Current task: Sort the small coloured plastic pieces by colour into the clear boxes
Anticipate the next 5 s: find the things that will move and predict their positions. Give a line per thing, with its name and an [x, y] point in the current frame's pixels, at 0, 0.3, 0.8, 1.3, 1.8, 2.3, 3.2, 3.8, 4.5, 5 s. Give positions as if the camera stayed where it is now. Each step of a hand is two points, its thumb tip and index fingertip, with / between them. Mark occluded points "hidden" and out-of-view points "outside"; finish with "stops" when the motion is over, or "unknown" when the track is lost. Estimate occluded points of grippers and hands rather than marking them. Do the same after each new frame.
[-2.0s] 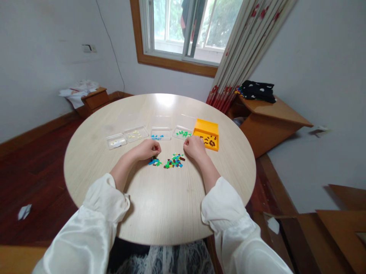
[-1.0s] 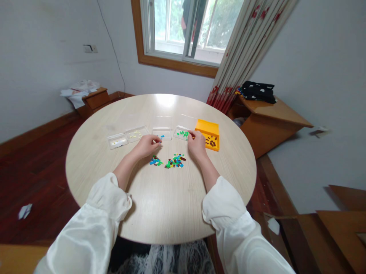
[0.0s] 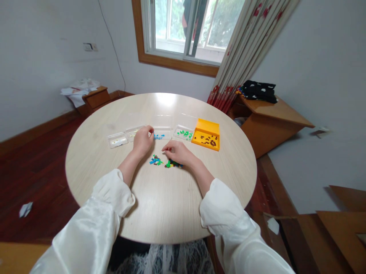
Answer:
small blue plastic piece: hidden hidden [155, 161] [156, 157] [166, 142] [167, 140] [166, 139] [160, 134] hidden hidden
left hand: [152, 134]/[154, 134] [152, 134]/[154, 134] [153, 134]/[156, 134] [155, 134]/[156, 135] [165, 137]/[163, 141] [170, 141]/[166, 141] [169, 139]/[165, 142] [162, 134]/[160, 136] [155, 134]/[156, 137] [154, 135]/[156, 137]
right hand: [166, 152]/[161, 153] [159, 158]/[153, 160] [156, 162]/[153, 164] [159, 156]/[157, 158] [167, 143]/[163, 143] [168, 140]/[165, 140] [168, 140]/[165, 140] [168, 141]/[165, 140] [158, 157]/[152, 160] [158, 156]/[151, 157]

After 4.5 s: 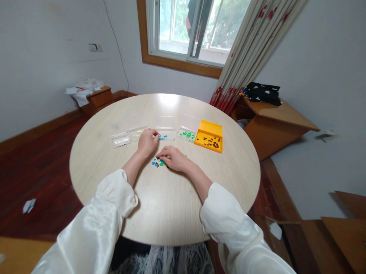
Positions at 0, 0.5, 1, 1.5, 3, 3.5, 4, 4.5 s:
small brown plastic piece: hidden hidden hidden hidden [158, 155] [160, 157] [166, 146] [175, 140]
right hand: [160, 157]/[154, 160] [160, 157]/[153, 158] [167, 153]/[164, 155] [171, 148]/[168, 147] [160, 157]/[155, 158] [161, 157]/[159, 160] [167, 147]/[164, 148] [179, 141]/[174, 142]

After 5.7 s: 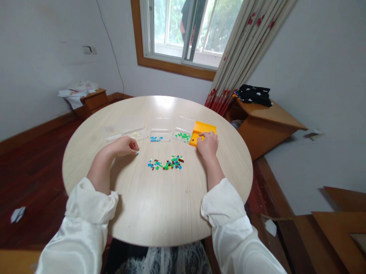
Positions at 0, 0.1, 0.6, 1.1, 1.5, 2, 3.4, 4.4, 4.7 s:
small light blue plastic piece: [138, 153] [138, 153] [142, 150] [148, 138] [149, 135] hidden hidden hidden hidden
left hand: [137, 153]/[137, 152] [136, 154]/[136, 153] [141, 149]/[141, 151] [148, 138]/[148, 140] [147, 136]/[148, 137] [150, 136]/[151, 137] [159, 139]/[158, 143] [154, 137]/[155, 138] [152, 135]/[153, 136]
right hand: [201, 138]/[199, 136] [201, 138]/[198, 136] [195, 136]/[190, 135] [169, 144]/[165, 145] [165, 148]/[160, 149] [162, 150]/[157, 151] [166, 145]/[163, 145] [161, 151]/[157, 151] [153, 162]/[152, 163]

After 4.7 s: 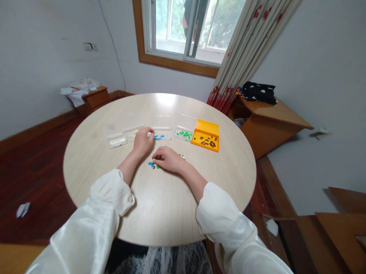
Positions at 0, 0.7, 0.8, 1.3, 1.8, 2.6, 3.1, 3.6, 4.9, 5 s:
small cream plastic piece: [153, 161] [155, 152] [160, 147] [167, 144] [163, 142] [138, 132] hidden hidden hidden hidden
small dark brown plastic piece: hidden hidden hidden hidden hidden [158, 158] [158, 157] [161, 150] [165, 142] [170, 139]
left hand: [153, 134]/[154, 134] [152, 135]/[154, 135] [154, 135]/[155, 136] [164, 145]/[165, 145] [163, 142]/[162, 144] [136, 134]/[139, 134] [137, 135]/[139, 134] [142, 132]/[144, 131] [164, 145]/[163, 148] [163, 144]/[162, 148]
right hand: [153, 161]/[152, 161] [157, 152]/[155, 154] [161, 148]/[159, 148] [169, 144]/[169, 142] [165, 145]/[164, 144] [163, 159]/[158, 160] [162, 157]/[160, 159] [164, 151]/[161, 152] [167, 143]/[165, 143] [173, 139]/[171, 139]

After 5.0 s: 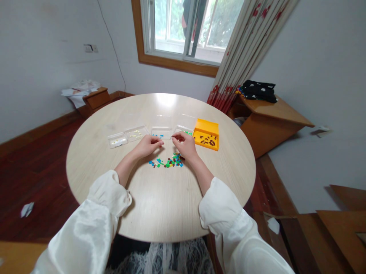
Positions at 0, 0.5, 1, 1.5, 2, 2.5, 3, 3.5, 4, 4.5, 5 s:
small dark brown plastic piece: [171, 138] [209, 131] hidden hidden hidden hidden hidden hidden hidden hidden hidden
small green plastic piece: hidden hidden hidden [173, 154] [175, 148] [187, 133] hidden hidden hidden hidden hidden
small green plastic piece: hidden hidden hidden hidden hidden hidden [160, 151] [162, 145] [161, 145] [162, 141] [165, 142]
left hand: [164, 143]/[163, 147] [161, 141]/[160, 146] [161, 143]/[160, 147] [160, 144]/[160, 147] [158, 155]/[159, 154] [157, 156]/[159, 157] [159, 152]/[159, 153] [160, 147]/[163, 146] [161, 147]/[160, 150] [164, 139]/[160, 145] [168, 140]/[159, 149]
right hand: [174, 138]/[172, 138] [209, 133]/[207, 130] [179, 145]/[177, 145] [176, 155]/[173, 155] [176, 146]/[174, 146] [187, 135]/[184, 133] [189, 134]/[188, 127] [189, 134]/[188, 126] [189, 134]/[188, 126] [177, 137]/[173, 136] [164, 143]/[166, 143]

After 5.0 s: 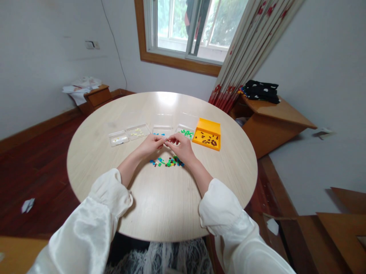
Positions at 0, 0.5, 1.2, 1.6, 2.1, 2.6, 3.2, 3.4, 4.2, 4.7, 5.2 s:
small green plastic piece: [166, 141] [184, 134] [189, 134] hidden hidden hidden hidden hidden hidden hidden hidden
small green plastic piece: hidden hidden hidden hidden hidden [162, 158] [164, 151] [163, 144] [164, 143] [171, 138] [191, 129]
left hand: [170, 139]/[160, 148] [164, 133]/[165, 142] [164, 139]/[164, 147] [161, 157]/[162, 157] [159, 160]/[161, 159] [160, 162]/[162, 161] [162, 153]/[163, 154] [162, 146]/[163, 148] [168, 145]/[162, 140] [166, 142]/[160, 139] [165, 142]/[160, 142]
right hand: [165, 142]/[167, 142] [184, 135]/[182, 134] [191, 134]/[190, 136] [189, 134]/[188, 134] [191, 132]/[189, 128] [190, 132]/[187, 129] [188, 133]/[185, 130] [187, 133]/[184, 130] [163, 146]/[162, 144] [171, 142]/[168, 141] [189, 130]/[188, 126]

